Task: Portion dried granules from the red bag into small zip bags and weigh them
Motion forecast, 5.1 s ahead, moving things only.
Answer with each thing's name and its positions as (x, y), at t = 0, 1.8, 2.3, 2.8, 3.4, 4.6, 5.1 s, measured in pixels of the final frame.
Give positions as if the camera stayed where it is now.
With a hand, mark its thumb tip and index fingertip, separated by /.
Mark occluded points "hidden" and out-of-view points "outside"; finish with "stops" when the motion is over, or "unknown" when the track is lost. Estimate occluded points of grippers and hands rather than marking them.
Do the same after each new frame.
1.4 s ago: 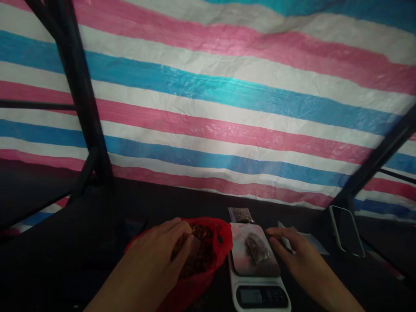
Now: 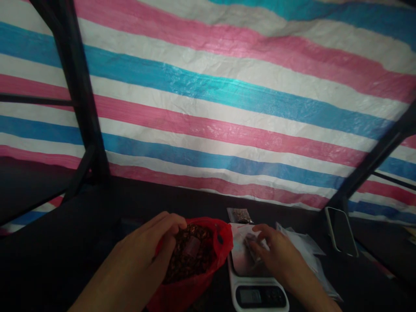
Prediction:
small clear zip bag: (252, 249) (188, 238) (189, 256) (162, 263) (164, 262) (179, 235) (183, 234)
left hand: (180, 227)/(184, 234) (183, 223)/(184, 235) (184, 226)/(180, 236) (171, 233)/(164, 243) (173, 234)/(170, 244) (181, 232)/(176, 207) (187, 239)/(187, 211)
right hand: (253, 237)/(250, 232) (195, 245)/(187, 237) (189, 227)/(183, 235) (201, 253)/(182, 246) (205, 246)/(199, 238) (190, 252)/(183, 234) (191, 241)/(188, 235)

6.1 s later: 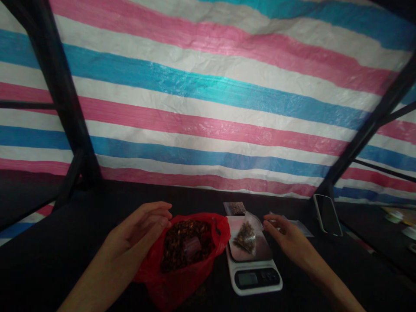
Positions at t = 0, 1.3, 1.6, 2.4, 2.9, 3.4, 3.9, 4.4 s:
small clear zip bag: (246, 235) (246, 235) (246, 235) (229, 254) (231, 250) (233, 242) (235, 248) (261, 215)
right hand: (264, 222)/(262, 220) (204, 206)/(196, 196) (260, 214)/(259, 220) (242, 234)/(242, 211) (236, 227)/(241, 210) (233, 220)/(241, 204) (229, 221)/(240, 209) (260, 195)/(264, 194)

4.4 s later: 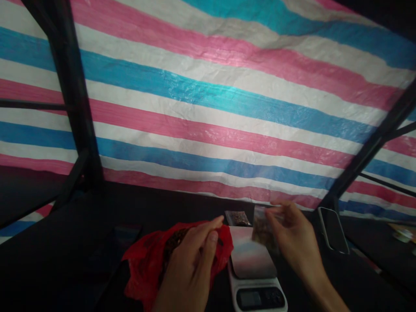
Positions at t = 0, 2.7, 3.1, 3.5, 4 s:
small clear zip bag: (265, 228) hidden (251, 223) stops
small clear zip bag: hidden (168, 266) (158, 292) (153, 260) hidden
left hand: (213, 231)/(222, 221) (176, 241)/(192, 241) (165, 274)/(170, 294) (167, 234)/(175, 251) unknown
right hand: (266, 207)/(269, 206) (208, 240)/(204, 237) (204, 250)/(190, 249) (214, 252)/(197, 248) (202, 249)/(187, 240)

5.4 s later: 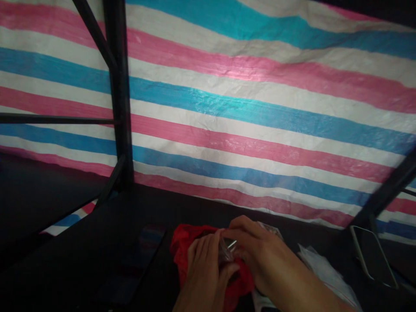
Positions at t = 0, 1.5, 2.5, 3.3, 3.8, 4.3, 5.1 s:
small clear zip bag: (225, 252) (181, 257) (203, 244) (189, 251) (182, 250) (190, 250) (205, 248)
small clear scoop cup: (232, 245) (213, 260) (214, 234) (218, 249) (206, 256) (211, 252) (212, 235)
left hand: (223, 258)/(224, 236) (198, 242)/(193, 251) (209, 243)/(204, 227) (197, 248)/(194, 247) (198, 247)/(193, 241) unknown
right hand: (242, 252)/(212, 240) (216, 274)/(200, 258) (223, 234)/(204, 225) (224, 253)/(213, 245) (212, 263)/(200, 254) (216, 261)/(206, 250) (230, 246)/(195, 236)

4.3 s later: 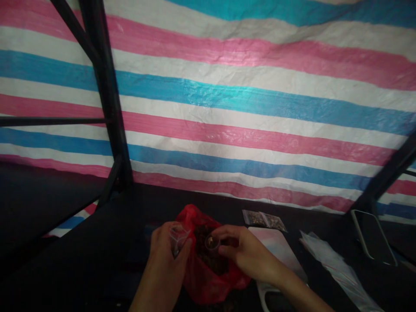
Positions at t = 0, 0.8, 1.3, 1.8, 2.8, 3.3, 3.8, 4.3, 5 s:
small clear zip bag: (192, 243) (205, 242) (166, 241) (185, 232) (174, 234) (182, 232) (192, 239) (197, 240) (198, 234)
small clear scoop cup: (213, 244) (212, 227) hidden hidden (207, 250) (212, 243) (215, 225) (208, 228) (216, 243)
right hand: (219, 252)/(207, 242) (230, 237)/(194, 229) (227, 241)/(218, 238) (223, 238)/(216, 232) (210, 256)/(200, 245) (211, 244)/(209, 236) (219, 228)/(213, 221) (217, 230)/(197, 225) (210, 237)/(204, 241)

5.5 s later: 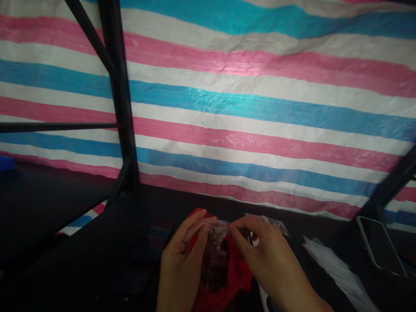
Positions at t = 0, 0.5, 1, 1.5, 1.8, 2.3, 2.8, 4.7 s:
red plastic bag of granules: (221, 273) (221, 273) (221, 273) (220, 261) (214, 260) (221, 253) (217, 252) (210, 250)
small clear zip bag: (216, 243) (228, 253) (242, 242) (290, 251) (290, 251) (290, 251) hidden (221, 245)
left hand: (212, 223)/(204, 211) (219, 230)/(213, 218) (223, 230)/(221, 225) (200, 225)/(190, 212) (192, 231)/(191, 213) (199, 240)/(217, 232) (195, 257)/(203, 229) (228, 262)/(216, 253)
right hand: (233, 225)/(225, 234) (234, 231)/(229, 234) (251, 229)/(244, 225) (283, 238)/(278, 228) (247, 261)/(233, 243) (239, 245)/(227, 243) (247, 240)/(247, 243) (237, 242)/(216, 230)

